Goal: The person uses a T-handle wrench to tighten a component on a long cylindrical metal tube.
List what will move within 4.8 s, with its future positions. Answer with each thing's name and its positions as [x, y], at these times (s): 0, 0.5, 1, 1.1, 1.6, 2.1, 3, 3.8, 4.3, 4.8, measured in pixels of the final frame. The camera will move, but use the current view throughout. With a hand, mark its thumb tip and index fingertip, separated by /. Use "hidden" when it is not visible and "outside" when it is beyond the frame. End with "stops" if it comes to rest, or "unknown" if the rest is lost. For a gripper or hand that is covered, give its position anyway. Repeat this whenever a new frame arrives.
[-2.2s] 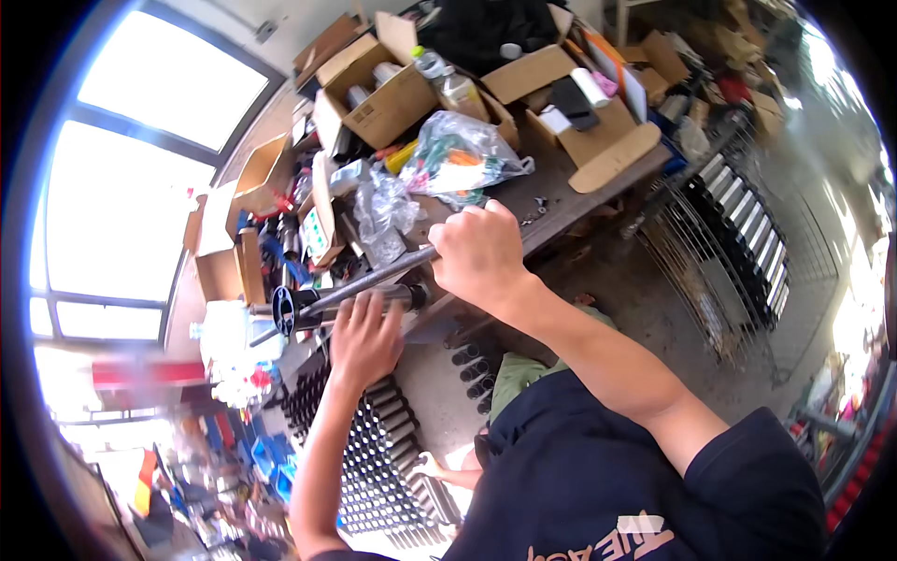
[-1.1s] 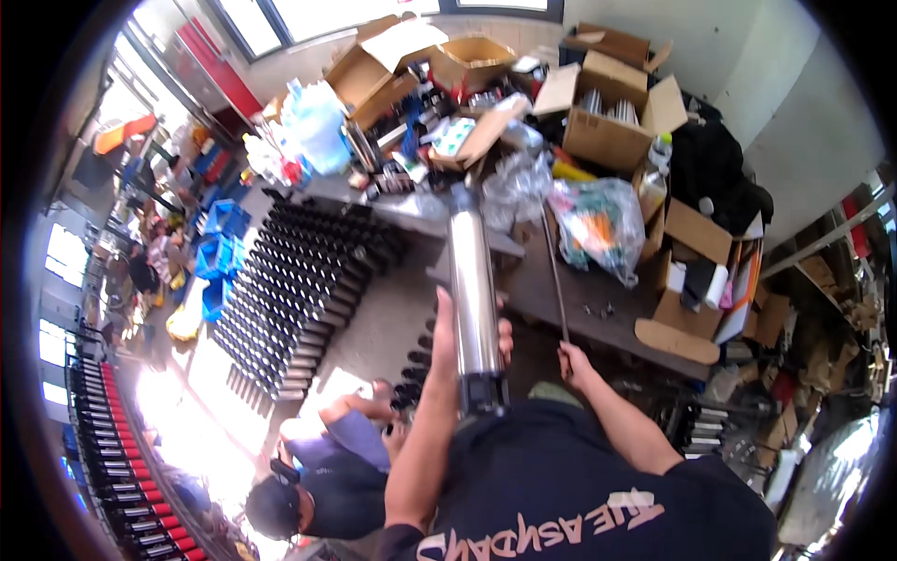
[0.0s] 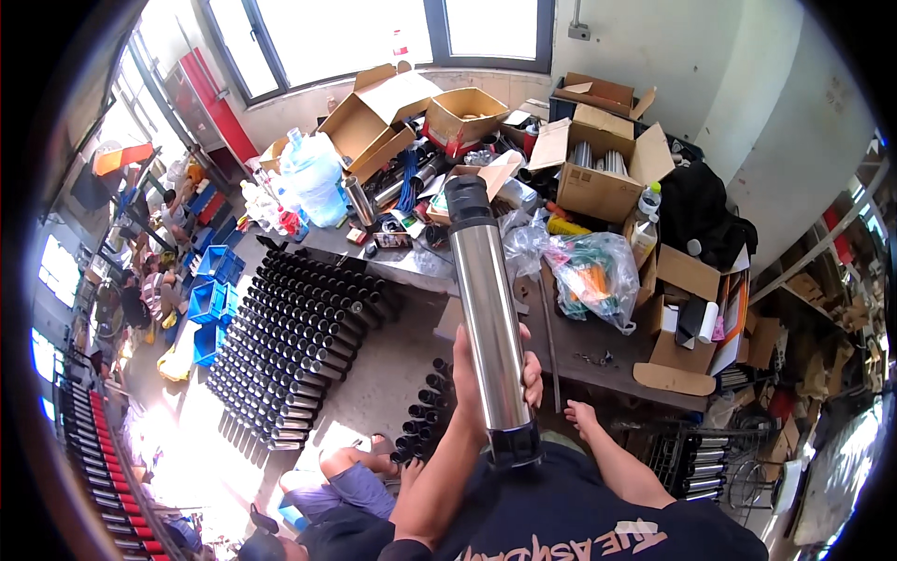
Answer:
steel pump cylinder with black ends: [491, 320] [477, 308] [472, 310] [462, 306] [461, 308] [469, 312] [448, 317] [409, 309] [617, 412] outside
left hand: [454, 326]/[526, 335] [446, 304]/[498, 307] [440, 296]/[492, 316] [430, 298]/[486, 310] [423, 305]/[485, 308] [435, 311]/[484, 314] [425, 323]/[444, 310] [385, 318]/[419, 310] [602, 408]/[606, 387] unknown
right hand: [567, 400]/[566, 404] [585, 429]/[587, 434] [575, 436]/[579, 438] [570, 435]/[574, 436] [577, 432]/[582, 435] [582, 439]/[587, 440] [574, 440]/[580, 440] [558, 439]/[564, 442] [593, 446]/[577, 444] outside

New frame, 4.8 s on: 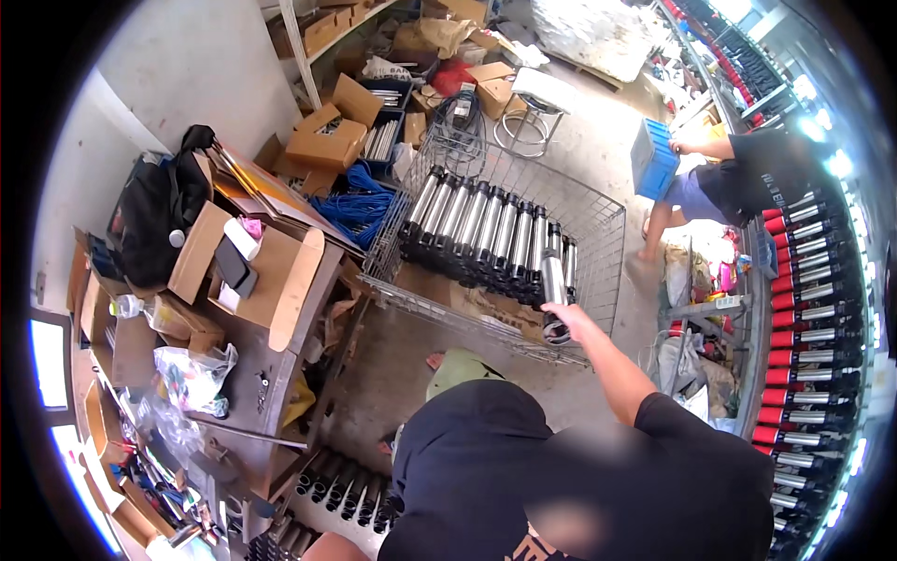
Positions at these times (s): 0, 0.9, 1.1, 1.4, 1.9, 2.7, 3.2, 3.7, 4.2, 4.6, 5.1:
steel pump cylinder with black ends: hidden hidden hidden hidden [396, 509] outside [190, 539] [185, 540] [191, 529] stops
long metal rod: [245, 432] [245, 432] [245, 432] [245, 432] [245, 424] [246, 411] [276, 437] [235, 458] [200, 450] [194, 457] [191, 554]
right hand: [543, 306]/[547, 315] [491, 316]/[498, 312] [433, 341]/[439, 334] [352, 375]/[356, 367] [294, 398]/[293, 391] [306, 387]/[323, 379] [365, 413]/[380, 407] [324, 434]/[339, 429] [277, 420]/[281, 410] [251, 397]/[260, 386] [228, 533]/[202, 528]

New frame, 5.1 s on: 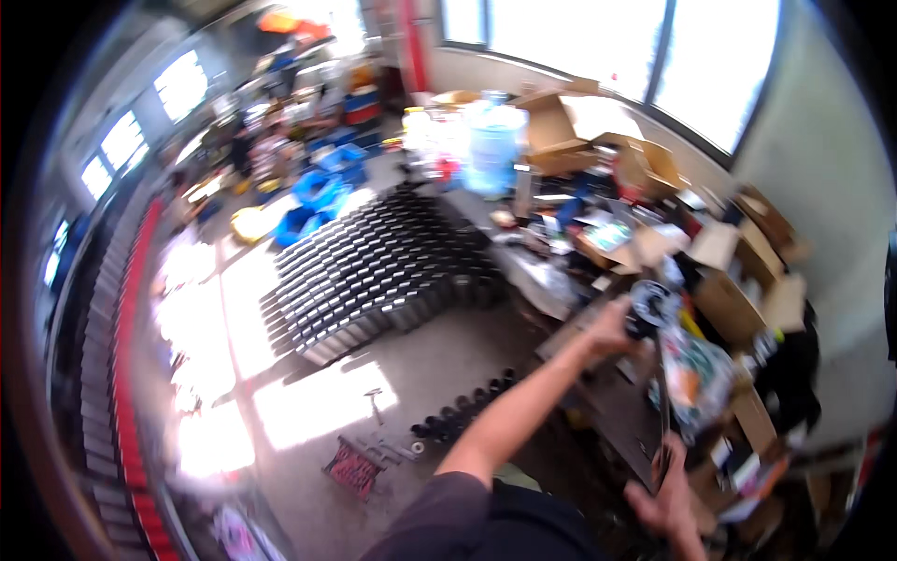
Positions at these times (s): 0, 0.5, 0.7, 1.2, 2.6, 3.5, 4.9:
steel pump cylinder with black ends: [631, 325] [644, 312] [656, 308] [622, 320] [609, 325] [648, 334] [617, 335]
long metal rod: [663, 386] [579, 270] [670, 304] [600, 332] [620, 277] [584, 356] [641, 289]
left hand: [646, 350]/[649, 312] [664, 330]/[653, 293] [671, 330]/[660, 302] [648, 316]/[634, 287] [632, 325]/[620, 300] [651, 337]/[635, 306] [536, 224]/[524, 215]
right hand: [651, 466]/[674, 438] [532, 236]/[527, 222] [661, 222]/[663, 209] [536, 354]/[520, 335] [749, 352]/[745, 356] [555, 408]/[539, 432] [706, 354]/[703, 355]

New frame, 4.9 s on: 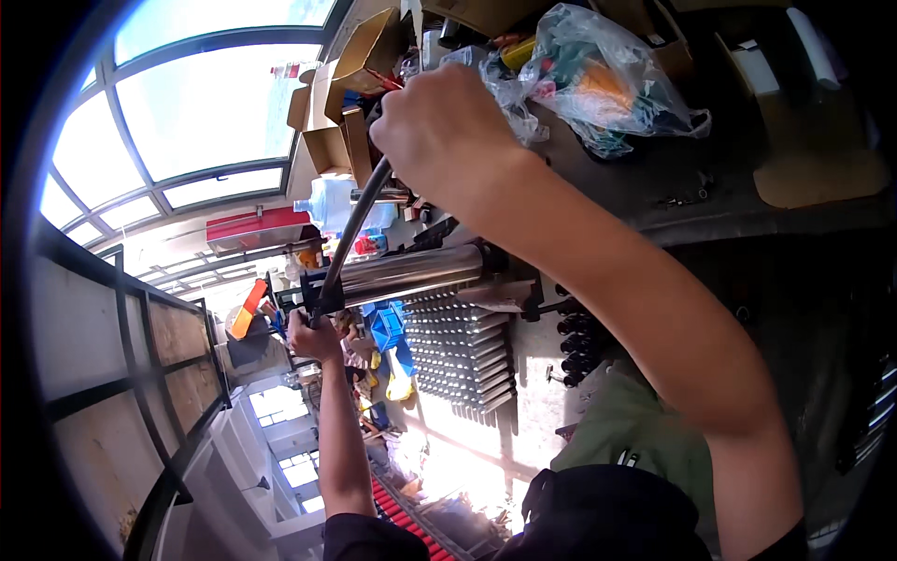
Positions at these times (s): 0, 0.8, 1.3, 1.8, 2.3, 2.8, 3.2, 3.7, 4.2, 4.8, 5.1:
steel pump cylinder with black ends: [395, 275] [374, 271] [383, 278] [374, 260] [408, 266] [400, 276] [414, 266] [402, 266] [425, 227] [328, 359] [281, 349]
long metal rod: [350, 231] [386, 286] [368, 311] [371, 287] [346, 225] [348, 228] [340, 266] [341, 273] [301, 324] [603, 288] [592, 222]
left hand: [312, 309]/[305, 317] [306, 247]/[314, 258] [291, 184]/[306, 183] [395, 331]/[422, 328] [362, 326]/[368, 338] [327, 261]/[323, 274] [328, 238]/[323, 243] [331, 204]/[319, 213] [402, 220]/[421, 209] [319, 403]/[354, 343] [294, 440]/[333, 357]
right hand: [414, 152]/[422, 151] [465, 365]/[522, 387] [413, 419]/[418, 430] [402, 287]/[395, 276] [350, 101]/[347, 94] [429, 116]/[432, 75] [488, 131]/[512, 91] [466, 293]/[508, 264] [535, 213]/[557, 216] [728, 335]/[739, 339] [681, 280]/[692, 293]

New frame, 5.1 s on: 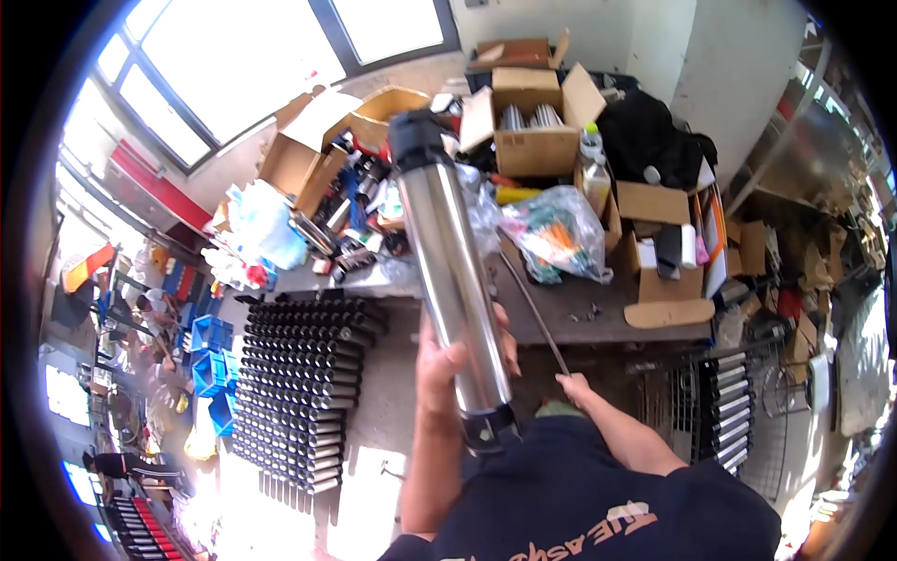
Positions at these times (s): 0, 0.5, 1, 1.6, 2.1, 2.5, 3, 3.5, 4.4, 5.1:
steel pump cylinder with black ends: [453, 280] [453, 320] [442, 333] [435, 327] [416, 341] [402, 330] [404, 330] [395, 326] [387, 344] [539, 350]
long metal rod: [535, 311] [520, 315] [526, 318] stops
left hand: [447, 355]/[477, 305] [415, 351]/[490, 342] [423, 334]/[468, 333] [408, 336]/[450, 324] [394, 348]/[434, 320] [386, 328]/[426, 332] [380, 333]/[429, 320] [359, 348]/[405, 310] [360, 355]/[416, 339] [528, 378]/[526, 355]
right hand: [551, 377]/[557, 387] [540, 361]/[541, 372] [550, 369]/[555, 375] [568, 380]/[577, 386] [587, 400]/[597, 405] [577, 397]/[585, 400] [577, 401]/[584, 404] [581, 411]/[588, 413] [571, 412]/[578, 412] [523, 424]/[516, 414]

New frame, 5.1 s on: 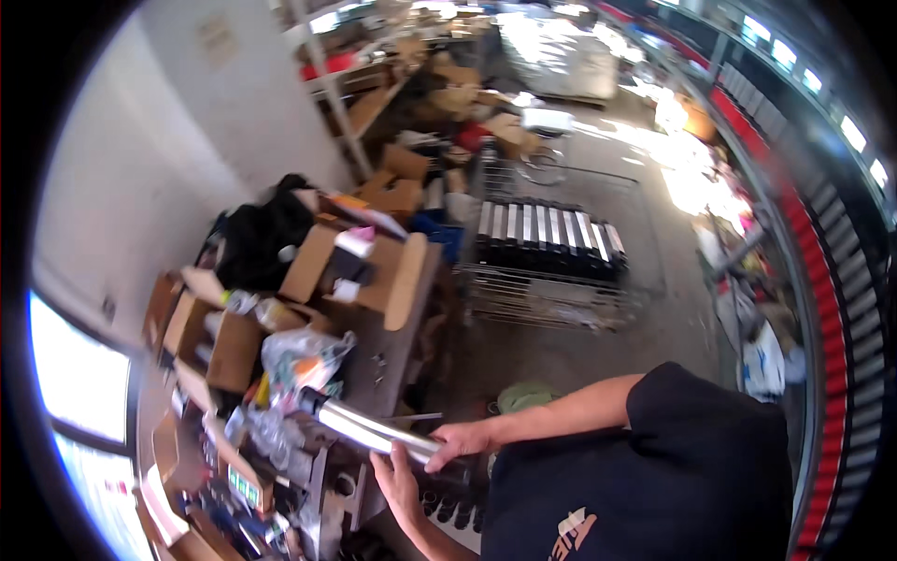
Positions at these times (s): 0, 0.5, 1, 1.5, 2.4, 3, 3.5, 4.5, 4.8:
steel pump cylinder with black ends: [373, 431] [612, 266] [624, 233] hidden hidden hidden hidden hidden hidden
long metal rod: [399, 419] [365, 425] [368, 407] [374, 382] [325, 362] [325, 362] [325, 362] hidden hidden
small pink packet: [363, 234] [363, 234] [363, 234] [363, 234] [369, 225] [340, 191] [315, 154] outside outside
left hand: [393, 450]/[378, 441] [457, 422]/[453, 426] [470, 422]/[466, 430] [442, 310]/[477, 323] [303, 238]/[331, 263] [346, 240]/[329, 227] [331, 237]/[320, 229] [340, 260]/[337, 258] [337, 256]/[336, 256]
right hand: [432, 469]/[429, 468] [604, 285]/[608, 296] [617, 264]/[627, 265] [485, 269]/[486, 269] [380, 228]/[383, 226] [359, 182]/[351, 178] [339, 155]/[331, 149] outside outside

